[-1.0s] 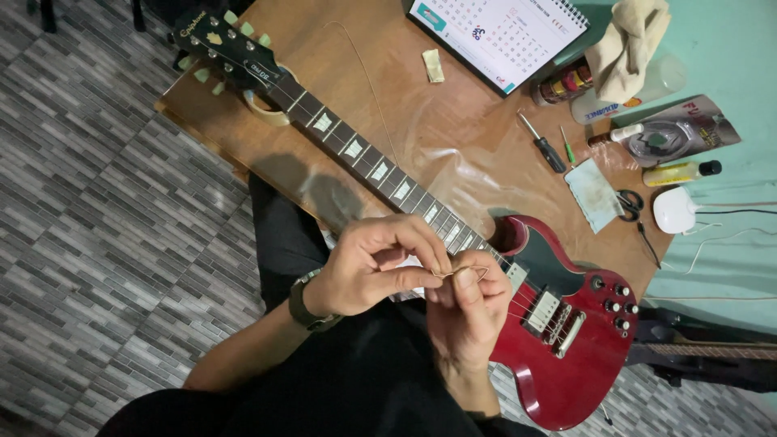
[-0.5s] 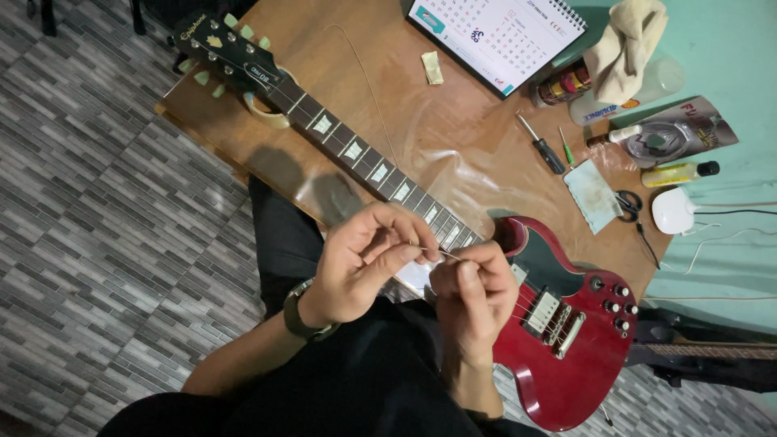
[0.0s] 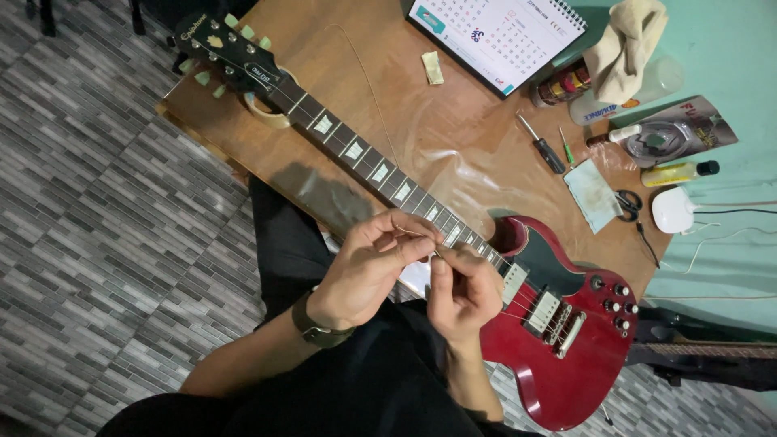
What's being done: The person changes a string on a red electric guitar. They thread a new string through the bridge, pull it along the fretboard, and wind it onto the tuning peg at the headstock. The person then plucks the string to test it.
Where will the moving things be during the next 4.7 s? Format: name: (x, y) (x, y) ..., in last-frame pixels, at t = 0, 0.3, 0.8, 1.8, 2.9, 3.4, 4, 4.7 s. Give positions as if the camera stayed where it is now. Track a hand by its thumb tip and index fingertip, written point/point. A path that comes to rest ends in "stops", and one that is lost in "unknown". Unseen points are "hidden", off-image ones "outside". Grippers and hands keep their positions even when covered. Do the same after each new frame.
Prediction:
left hand: (438, 240)/(436, 232) (432, 241)/(429, 234) (426, 256)/(430, 255) (415, 241)/(408, 247) (417, 231)/(413, 229) (423, 237)/(418, 237) (433, 246)/(424, 240) (432, 241)/(426, 239)
right hand: (433, 255)/(433, 253) (449, 255)/(438, 255) (432, 258)/(428, 262) (435, 272)/(445, 265) (445, 252)/(456, 243) (434, 242)/(434, 240) (445, 259)/(443, 264) (447, 257)/(465, 266)

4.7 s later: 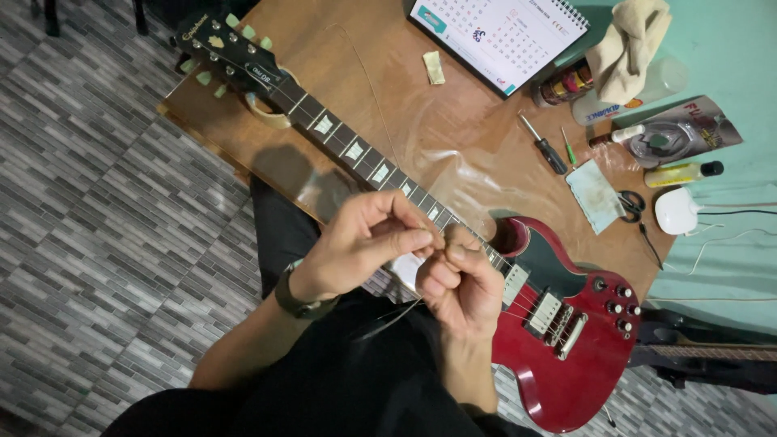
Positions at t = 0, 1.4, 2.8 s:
coiled metal guitar string: (437, 255) (456, 269) (441, 248)
left hand: (432, 238)/(426, 237) (431, 285)/(443, 249) (440, 245)/(428, 249)
right hand: (448, 255)/(465, 264) (464, 277)/(462, 282) (447, 257)/(441, 265)

